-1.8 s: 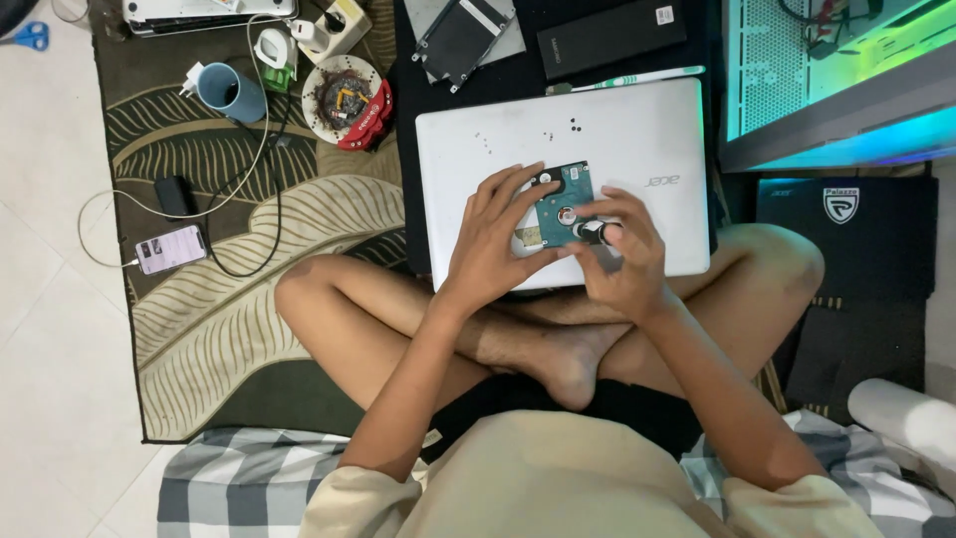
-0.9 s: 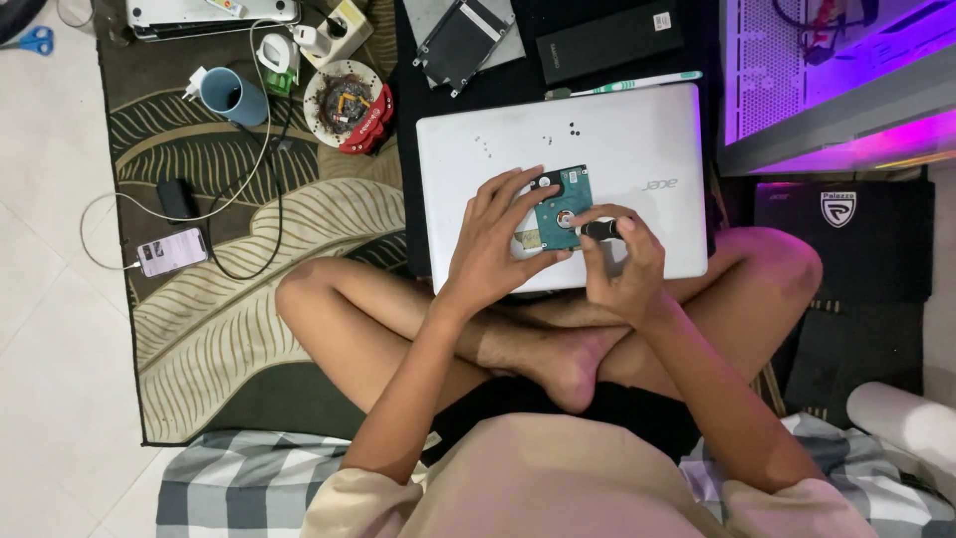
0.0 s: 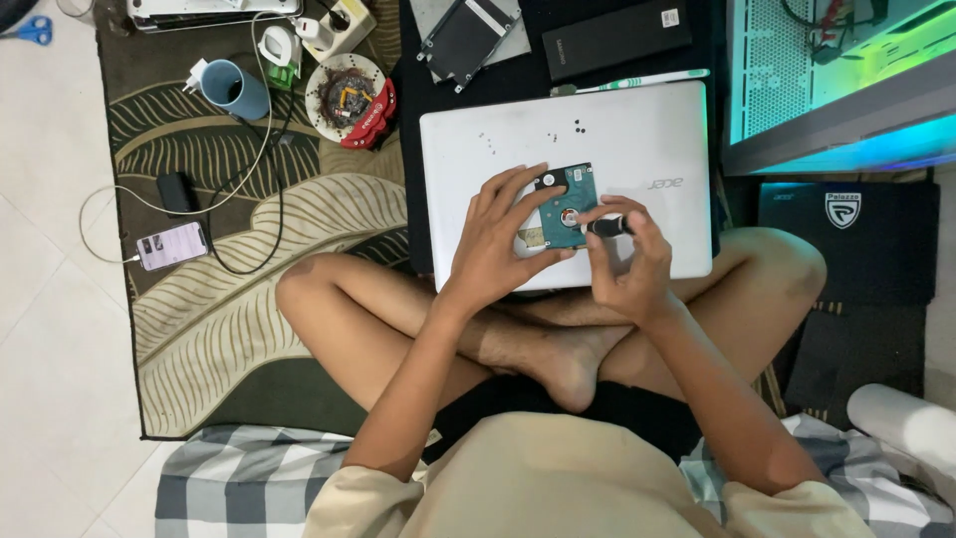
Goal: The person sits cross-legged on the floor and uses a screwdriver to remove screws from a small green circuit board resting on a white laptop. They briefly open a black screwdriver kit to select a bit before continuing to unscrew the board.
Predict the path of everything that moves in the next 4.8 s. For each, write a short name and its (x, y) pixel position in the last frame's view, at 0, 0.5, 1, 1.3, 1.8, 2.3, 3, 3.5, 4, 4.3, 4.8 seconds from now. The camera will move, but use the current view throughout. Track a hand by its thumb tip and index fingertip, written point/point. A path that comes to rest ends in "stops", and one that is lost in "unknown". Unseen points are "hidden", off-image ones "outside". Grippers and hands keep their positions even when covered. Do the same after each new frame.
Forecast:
black and white screwdriver: (606, 227) (606, 225) (652, 193) (646, 175) (635, 182) (655, 173) (658, 173) (667, 167) (637, 168) (592, 177) (594, 174)
left hand: (572, 255)/(565, 190) (572, 255)/(565, 192) (572, 255)/(567, 197) (576, 252)/(567, 217) (570, 239)/(566, 233) (562, 209)/(560, 202) (556, 140)/(554, 134) (528, 169)/(516, 156) (573, 254)/(544, 175) (571, 253)/(539, 171) (571, 251)/(537, 170)
right hand: (590, 234)/(633, 205) (585, 235)/(635, 208) (617, 208)/(708, 169) (614, 200)/(696, 135) (599, 212)/(677, 142) (623, 194)/(708, 134) (624, 196)/(709, 138) (633, 187)/(720, 131) (604, 196)/(690, 135) (571, 199)/(623, 147) (571, 198)/(625, 146)

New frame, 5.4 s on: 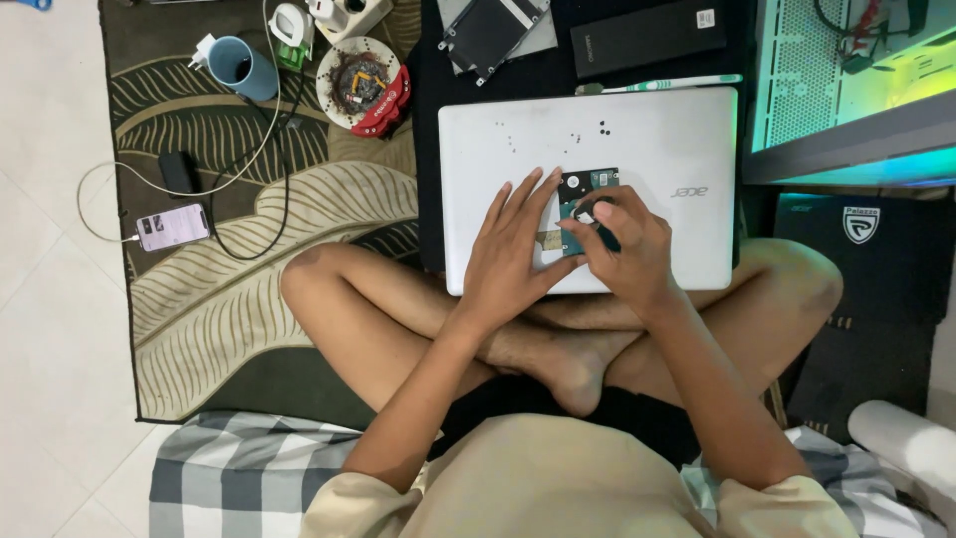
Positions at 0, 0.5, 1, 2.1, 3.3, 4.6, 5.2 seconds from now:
black and white screwdriver: (589, 214) (591, 208) (591, 213) (591, 217) (592, 214) (592, 212) (660, 170)
right hand: (569, 219)/(597, 197) (567, 217)/(596, 192) (573, 224)/(601, 203) (564, 229)/(600, 196) (573, 224)/(610, 191) (576, 221)/(610, 198) (628, 191)/(720, 143)

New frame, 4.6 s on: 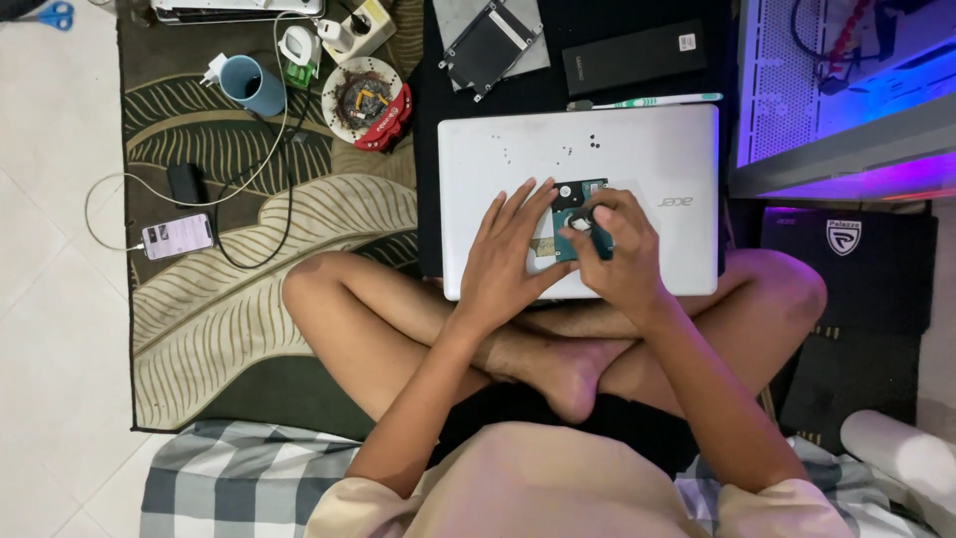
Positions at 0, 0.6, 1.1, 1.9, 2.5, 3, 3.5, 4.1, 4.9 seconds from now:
black and white screwdriver: (583, 218) (645, 178) (624, 178) (682, 160) (687, 158) (689, 158) (687, 160) (691, 163) (661, 181)
hard drive with green circuit board: (581, 221) (581, 221) (581, 222) (581, 222) (581, 222) (582, 222) (566, 254) (564, 244) (562, 242)
left hand: (579, 265)/(556, 190) (583, 266)/(559, 193) (570, 243)/(564, 236) (570, 156)/(575, 150) (571, 158)/(580, 148) (569, 241)/(586, 213) (576, 287)/(559, 248) (601, 270)/(575, 221) (592, 272)/(576, 209)
right hand: (568, 227)/(598, 203) (616, 198)/(699, 151) (594, 205)/(665, 139) (659, 173)/(741, 129) (664, 170)/(744, 129) (665, 167)/(747, 126) (660, 171)/(737, 131) (663, 169)/(742, 133) (639, 193)/(713, 152)

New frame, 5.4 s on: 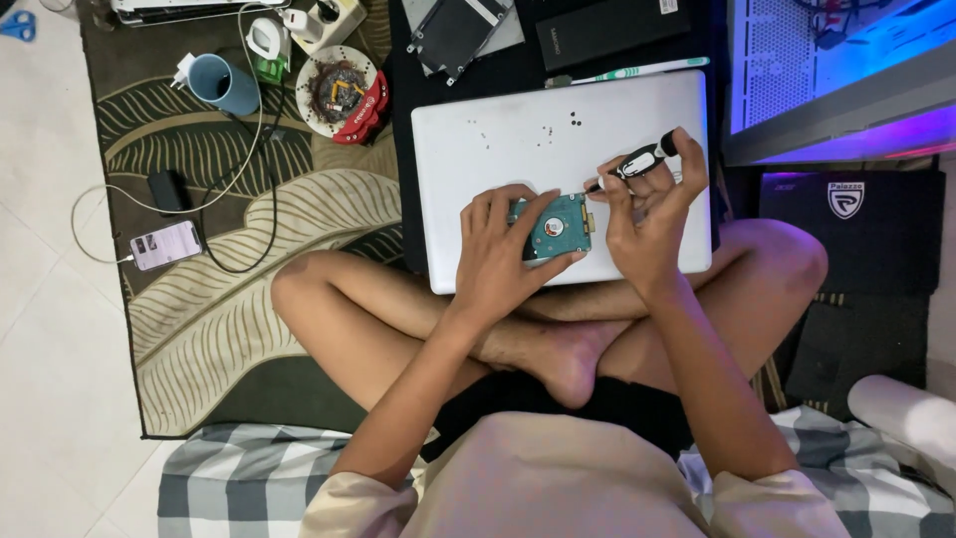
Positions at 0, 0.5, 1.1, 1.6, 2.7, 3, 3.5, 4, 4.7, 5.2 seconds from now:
black and white screwdriver: (636, 163) (610, 176) (611, 183) (606, 185) (620, 175) (616, 177) (618, 172) (665, 137) (680, 133) (684, 132)
left hand: (578, 257)/(557, 194) (578, 258)/(557, 195) (578, 257)/(557, 194) (578, 258)/(556, 192) (579, 258)/(555, 192) (579, 258)/(555, 192) (580, 256)/(555, 192) (585, 263)/(558, 184) (597, 189)/(591, 187) (553, 144)/(555, 139)
right hand: (615, 177)/(682, 131) (591, 192)/(627, 161) (584, 191)/(626, 161) (575, 202)/(613, 170) (598, 192)/(648, 155) (584, 200)/(639, 154) (586, 190)/(645, 143) (642, 152)/(740, 91) (654, 149)/(755, 95) (655, 148)/(756, 96)

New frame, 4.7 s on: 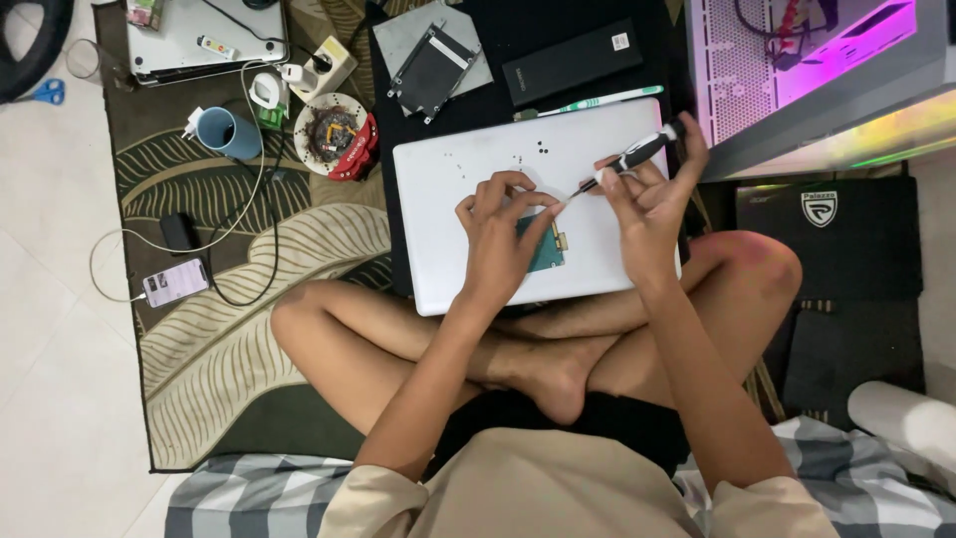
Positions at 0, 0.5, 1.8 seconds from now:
black and white screwdriver: (632, 155) (635, 155) (593, 189)
hard drive with green circuit board: (529, 244) (529, 244) (505, 228)
left hand: (560, 209)/(554, 208) (517, 171)/(519, 167) (523, 254)/(488, 199)
right hand: (610, 171)/(694, 118) (612, 170)/(694, 119) (574, 205)/(634, 159)

